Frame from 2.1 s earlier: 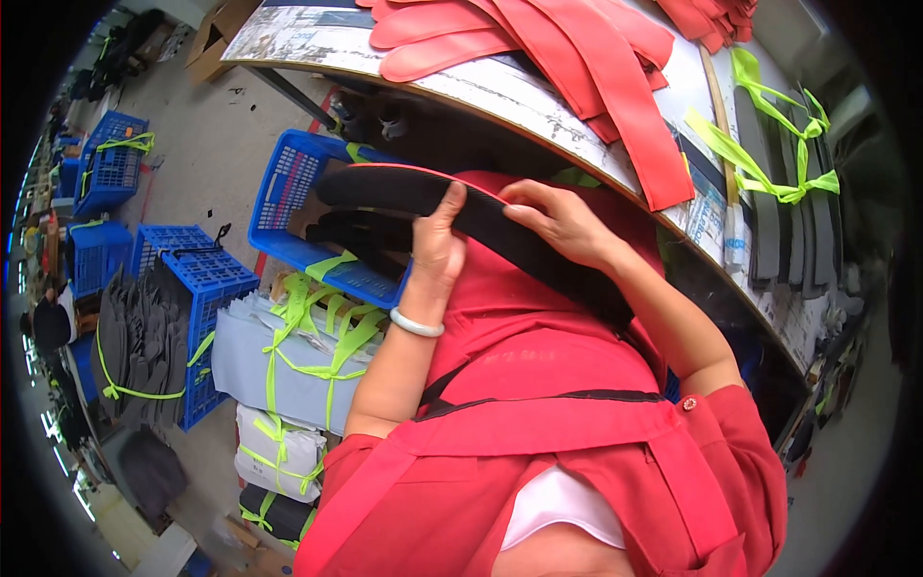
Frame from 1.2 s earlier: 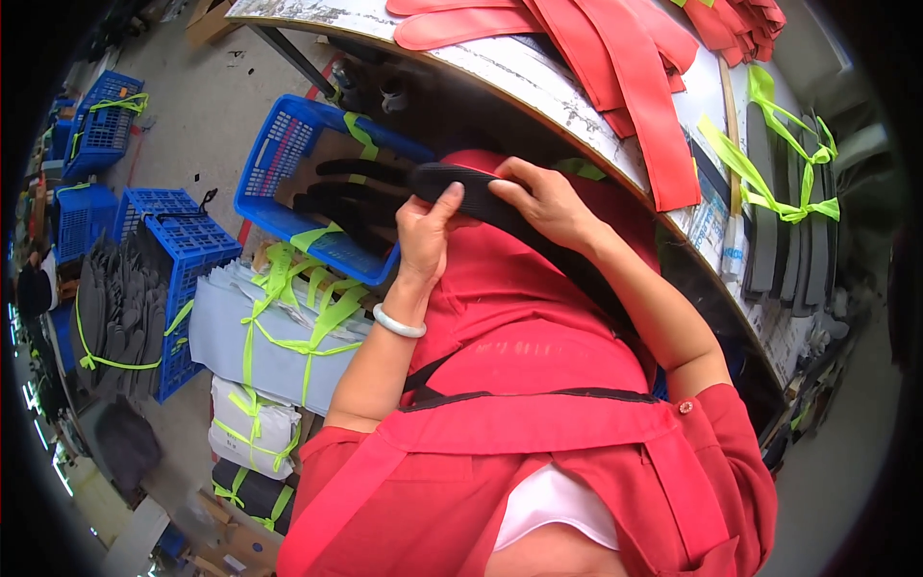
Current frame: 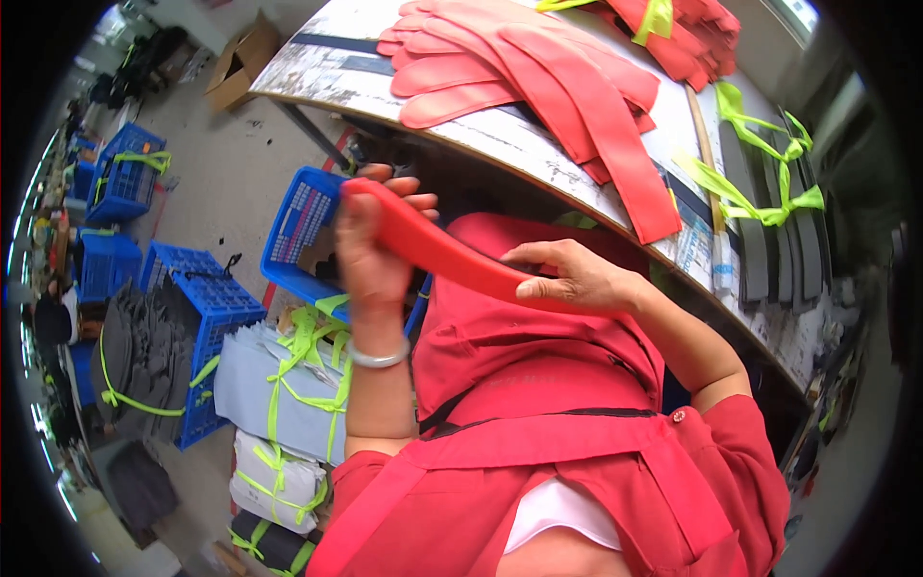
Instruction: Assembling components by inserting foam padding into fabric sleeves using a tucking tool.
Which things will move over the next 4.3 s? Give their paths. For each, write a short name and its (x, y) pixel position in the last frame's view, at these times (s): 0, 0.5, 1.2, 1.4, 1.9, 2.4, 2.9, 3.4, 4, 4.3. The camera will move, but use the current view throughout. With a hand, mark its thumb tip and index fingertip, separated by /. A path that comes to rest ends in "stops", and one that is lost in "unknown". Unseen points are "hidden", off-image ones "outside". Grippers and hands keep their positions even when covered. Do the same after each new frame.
red and black padded strap: (469, 268) (464, 276) (469, 293) (472, 295) (462, 287) (453, 304) (451, 314) (444, 302) (470, 294) (485, 282)
thin metal tucking tool: hidden (658, 186) (613, 238) (579, 276) (574, 289) (564, 290) (573, 314) (573, 284) (572, 293) (575, 293)
left hand: (355, 201)/(376, 171) (475, 250)/(483, 234) (488, 259)/(488, 247) (487, 266)/(484, 248) (484, 286)/(489, 270) (463, 274)/(463, 261) (462, 286)/(461, 276) (459, 266)/(465, 246) (487, 301)/(496, 284) (497, 288)/(505, 273)
right hand: (517, 294)/(504, 267) (664, 185)/(668, 191) (643, 209)/(638, 198) (530, 270)/(517, 252) (523, 287)/(512, 272) (508, 273)/(492, 273) (493, 295)/(477, 295) (517, 269)/(506, 267) (521, 294)/(518, 286) (524, 280)/(515, 278)

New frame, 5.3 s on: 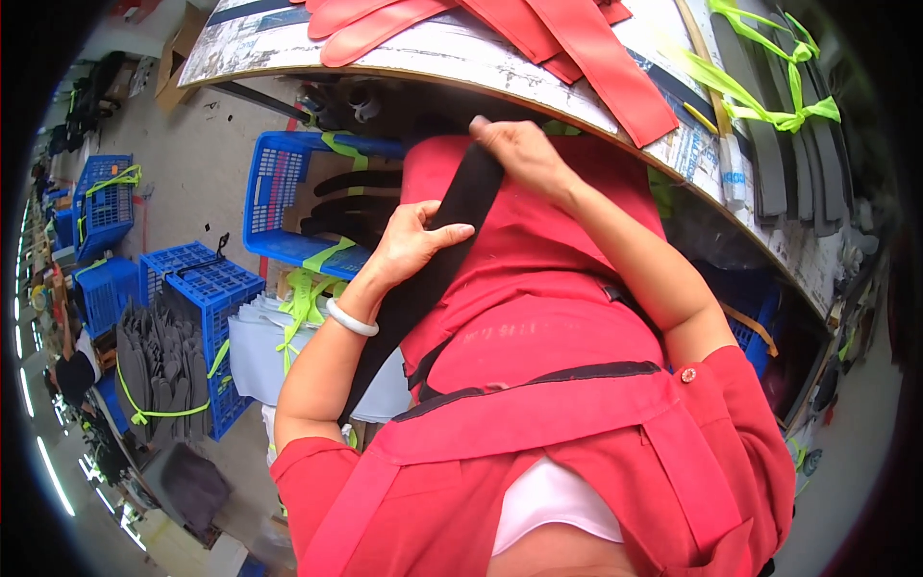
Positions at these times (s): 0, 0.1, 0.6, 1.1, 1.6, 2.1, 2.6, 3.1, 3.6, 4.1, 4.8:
red and black padded strap: (425, 277) (411, 282) (342, 221) (334, 153) (319, 166) (321, 180) (332, 182) (333, 180) (332, 181) (366, 198) (407, 225)
left hand: (470, 230)/(468, 220) (454, 218)/(454, 210) (273, 129)/(276, 127) (392, 189)/(402, 186) (418, 207)/(425, 200) (381, 181)/(399, 174) (390, 178)/(408, 172) (383, 177)/(406, 164) (376, 175)/(395, 161) (366, 179)/(383, 170) (271, 229)/(279, 224)
right hand: (470, 126)/(474, 160) (489, 101)/(473, 135) (392, 284)/(395, 279) (425, 218)/(433, 219) (437, 212)/(446, 211) (442, 183)/(444, 187) (433, 199)/(433, 216) (439, 186)/(438, 189) (458, 176)/(451, 175) (474, 181)/(472, 182) (502, 228)/(491, 212)

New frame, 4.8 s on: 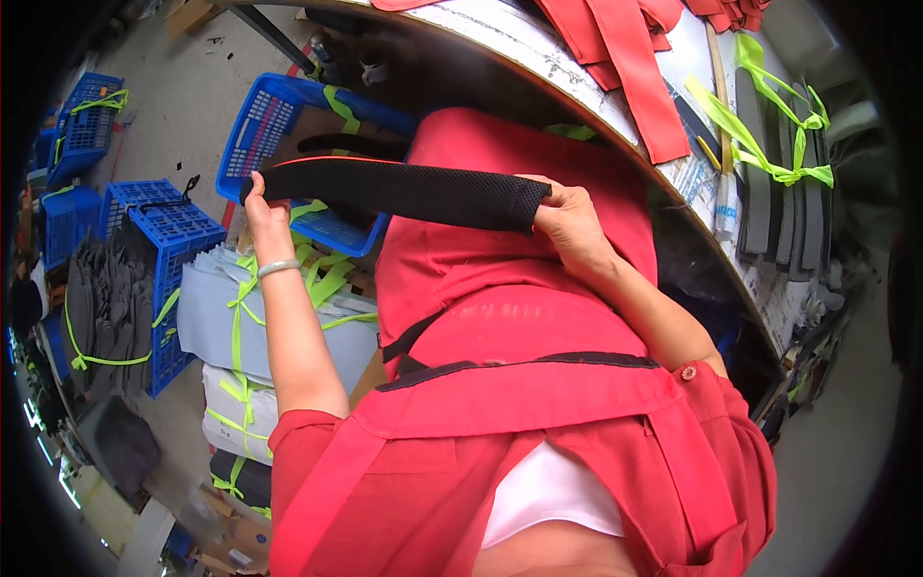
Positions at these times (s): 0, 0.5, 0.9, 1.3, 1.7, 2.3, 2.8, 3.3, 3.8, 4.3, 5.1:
red and black padded strap: (404, 190) (391, 145) (347, 121) (317, 180) (324, 167) stops
red and black fabric sleeve: (632, 55) (632, 55) (632, 55) (632, 55) (632, 55) (627, 33) (566, 157) (563, 157) (566, 154) (570, 156) (578, 161)
gray foam strip: hidden hidden hidden hidden hidden hidden (775, 172) (774, 176) (789, 160) (741, 110) (772, 249)
left hand: (253, 171)/(262, 168) (403, 156)/(408, 144) (448, 182)/(449, 171) (376, 208)/(369, 203) (386, 177)/(387, 181) (419, 114)/(426, 105) (476, 35)/(487, 35) (478, 36)/(488, 34) (480, 35)/(490, 32) (481, 35)/(491, 34) (489, 38)/(499, 36)
right hand: (515, 208)/(505, 191) (507, 180)/(496, 175) (450, 168)/(457, 172) (444, 181)/(444, 178) (447, 182)/(444, 176) (641, 99)/(655, 85) (736, 223)/(765, 211) (771, 238)/(769, 235) (712, 168)/(720, 157) (746, 104)/(774, 109) (770, 286)/(774, 276)

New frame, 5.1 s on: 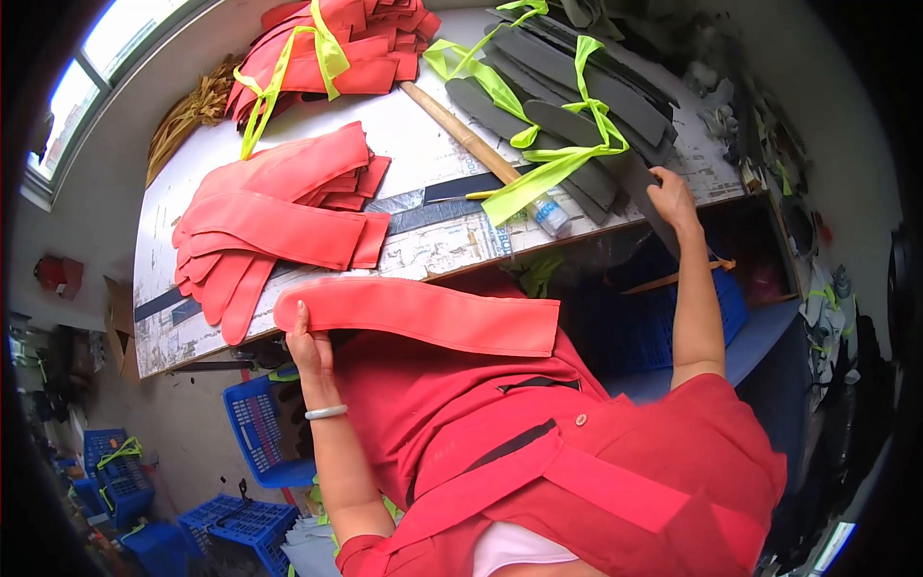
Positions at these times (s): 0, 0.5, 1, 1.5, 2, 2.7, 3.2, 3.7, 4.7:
red and black fabric sleeve: (421, 312) (419, 311) (415, 312) (369, 307) (311, 351) (323, 370) (361, 343) (374, 346) (395, 357)
gray foam strip: (620, 162) (612, 86) (621, 95) (427, 316) (400, 377) (395, 390) (428, 383) (427, 382) (442, 392)
left hand: (298, 302)/(303, 290) (295, 299)/(300, 288) (294, 304)/(298, 293) (264, 326)/(277, 310) (272, 381)/(269, 362) (268, 400)/(283, 355) (283, 388)/(291, 365) (330, 382)/(338, 373) (341, 390)/(340, 385)
right hand: (654, 185)/(650, 171) (632, 84)/(617, 67) (613, 85)/(623, 67) (467, 312)/(464, 289) (300, 378)/(307, 349) (305, 383)/(312, 356) (331, 389)/(344, 366) (339, 397)/(357, 378) (353, 390)/(351, 381)

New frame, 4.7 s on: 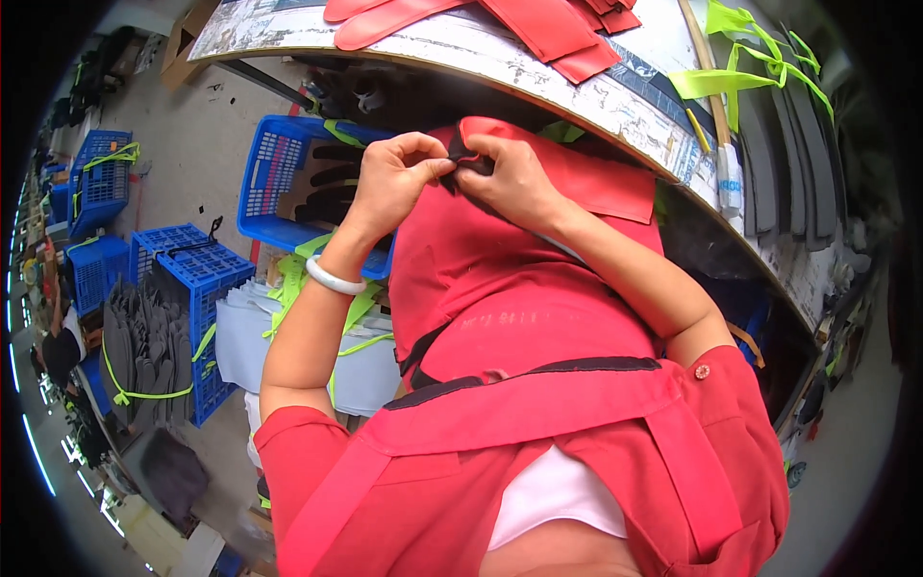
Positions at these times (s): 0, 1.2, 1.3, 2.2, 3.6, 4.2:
red and black fabric sleeve: (562, 173) (301, 78) (329, 105) (384, 137) (391, 126) (380, 122)
gray foam strip: (555, 244) (553, 222) (547, 227) (564, 248) (564, 243) (566, 253)
left hand: (445, 164)/(447, 157) (434, 89)/(463, 68) (441, 106)/(473, 92) (443, 112)/(463, 113) (455, 125)/(465, 121) (448, 123)/(458, 120)
right hand: (460, 172)/(461, 163) (455, 103)/(456, 30) (456, 118)/(455, 54) (482, 184)/(456, 152) (480, 195)/(467, 176) (487, 200)/(474, 178)

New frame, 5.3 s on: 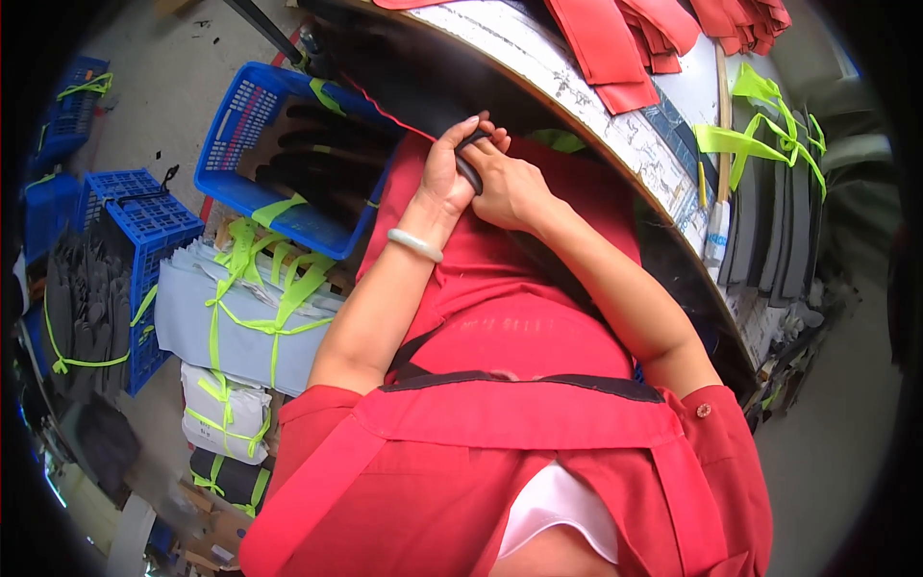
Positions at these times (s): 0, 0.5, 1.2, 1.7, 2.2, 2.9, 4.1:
red and black fabric sleeve: (407, 101) (402, 102) (412, 104) (418, 97) (425, 100) (429, 100) (454, 113)
gray foam strip: (541, 260) (492, 209) (490, 206) (524, 238) (489, 198) (491, 200) (476, 182)
left hand: (470, 118)/(483, 114) (471, 125)/(476, 116) (468, 125)/(474, 117) (473, 117)/(477, 115) (472, 113)/(481, 118) (454, 102)/(480, 113) (473, 116)/(491, 121)
right hand: (484, 194)/(468, 158) (490, 207)/(471, 169) (494, 210)/(469, 166) (479, 185)/(469, 160) (493, 199)/(472, 160) (500, 204)/(479, 167) (494, 198)/(472, 157)

